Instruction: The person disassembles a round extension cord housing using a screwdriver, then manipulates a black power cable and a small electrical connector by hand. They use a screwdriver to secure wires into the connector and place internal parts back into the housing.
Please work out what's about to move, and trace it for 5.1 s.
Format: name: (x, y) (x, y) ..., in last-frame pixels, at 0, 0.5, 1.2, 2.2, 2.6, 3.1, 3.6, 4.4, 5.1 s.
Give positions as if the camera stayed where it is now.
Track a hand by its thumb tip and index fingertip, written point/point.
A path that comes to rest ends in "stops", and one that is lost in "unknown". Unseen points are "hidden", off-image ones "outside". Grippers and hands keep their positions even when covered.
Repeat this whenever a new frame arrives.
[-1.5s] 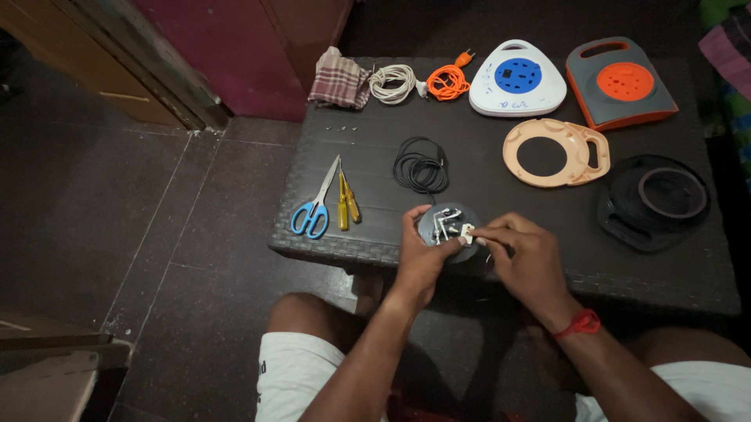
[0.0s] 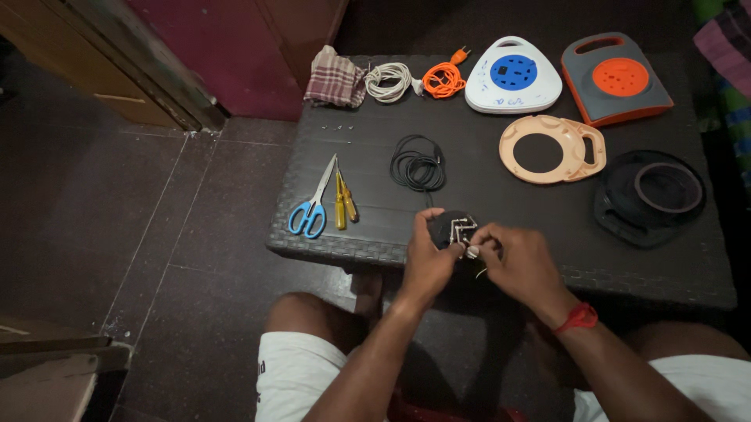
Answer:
small white connector: (472, 251) (467, 249) (465, 244) (471, 246) (463, 240) stops
right hand: (484, 247)/(475, 242) (477, 248)/(470, 238) (475, 247)/(469, 230) (481, 244)/(486, 239) (477, 243)/(475, 239) (483, 237)/(478, 223) (475, 245)/(472, 235) (479, 242)/(476, 234) (481, 231)/(476, 231)

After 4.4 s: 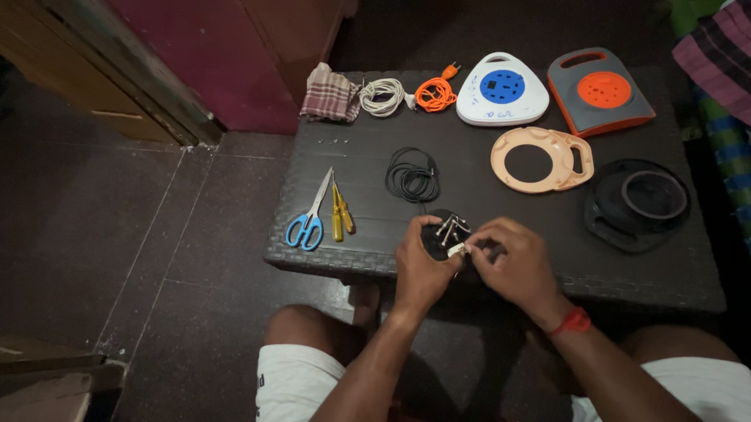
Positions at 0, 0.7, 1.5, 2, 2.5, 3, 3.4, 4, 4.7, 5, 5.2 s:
round black socket plate: (445, 234) (442, 232) (449, 229) (461, 233) (443, 230) stops
left hand: (464, 250)/(441, 223) (459, 247)/(437, 221) (461, 249)/(446, 217) (467, 252)/(459, 220) (457, 249)/(438, 219) (462, 248)/(437, 216) (453, 240)/(431, 217) (452, 239)/(431, 220) (449, 240)/(429, 223) (454, 246)/(433, 223) (456, 244)/(434, 221)
right hand: (471, 248)/(468, 241) (474, 238)/(469, 238) (468, 246)/(463, 249) (474, 262)/(475, 263) (480, 249)/(482, 240) (475, 248)/(469, 244) (468, 244)/(467, 238) (467, 244)/(465, 221) (467, 256)/(452, 225) stops

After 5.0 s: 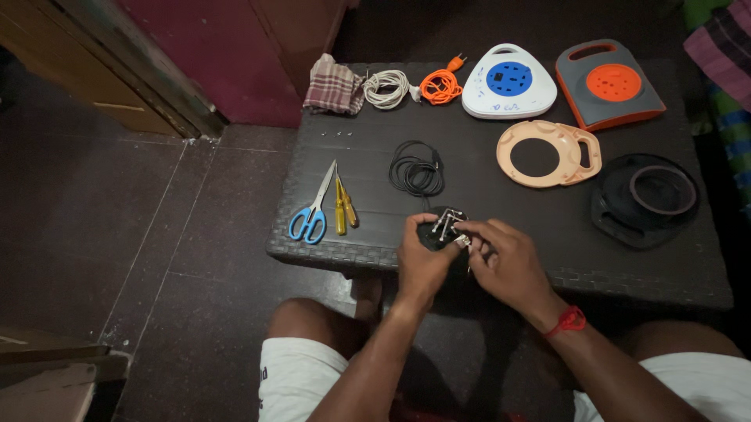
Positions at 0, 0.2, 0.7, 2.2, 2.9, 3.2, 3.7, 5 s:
small white connector: (462, 241) (462, 239) (463, 243) (458, 244) (460, 249) (463, 251) (459, 249) (466, 257)
right hand: (475, 250)/(457, 223) (475, 248)/(460, 222) (470, 247)/(464, 227) (469, 250)/(464, 240) (468, 252)/(459, 238) (465, 252)/(459, 241) (468, 250)/(465, 243) (474, 255)/(468, 250)

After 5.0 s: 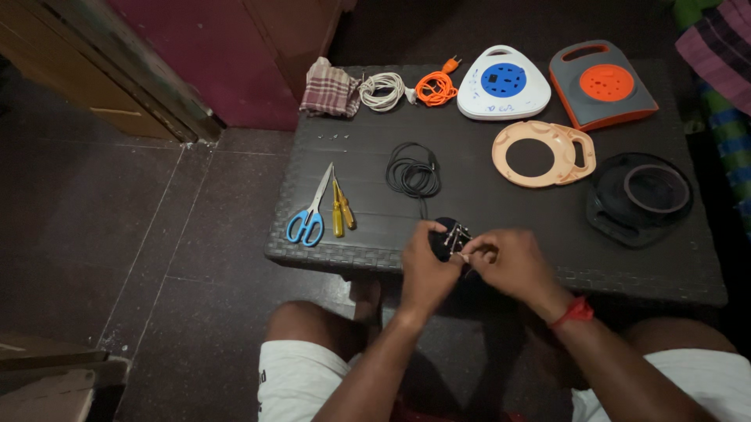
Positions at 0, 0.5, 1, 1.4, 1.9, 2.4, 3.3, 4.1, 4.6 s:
round black socket plate: (449, 239) (447, 243) (461, 247) (451, 256) (461, 245) (495, 232) (526, 219) (514, 223) (473, 251)
small white connector: (464, 258) (461, 264) (465, 249) (452, 261) hidden hidden (526, 201) (511, 208) (469, 234)
left hand: (460, 252)/(444, 230) (453, 244)/(431, 223) (465, 250)/(454, 232) (436, 223)/(456, 242) (485, 260)/(467, 215) (514, 289)/(517, 282) (418, 247)/(418, 234) (453, 254)/(439, 267) (434, 218)/(466, 229)
right hand: (472, 255)/(466, 251) (470, 265)/(467, 260) (474, 253)/(469, 251) (464, 256)/(459, 259) (483, 255)/(475, 247) (508, 234)/(496, 230) (535, 206)/(525, 204) (523, 206)/(517, 207) (486, 229)/(484, 229)

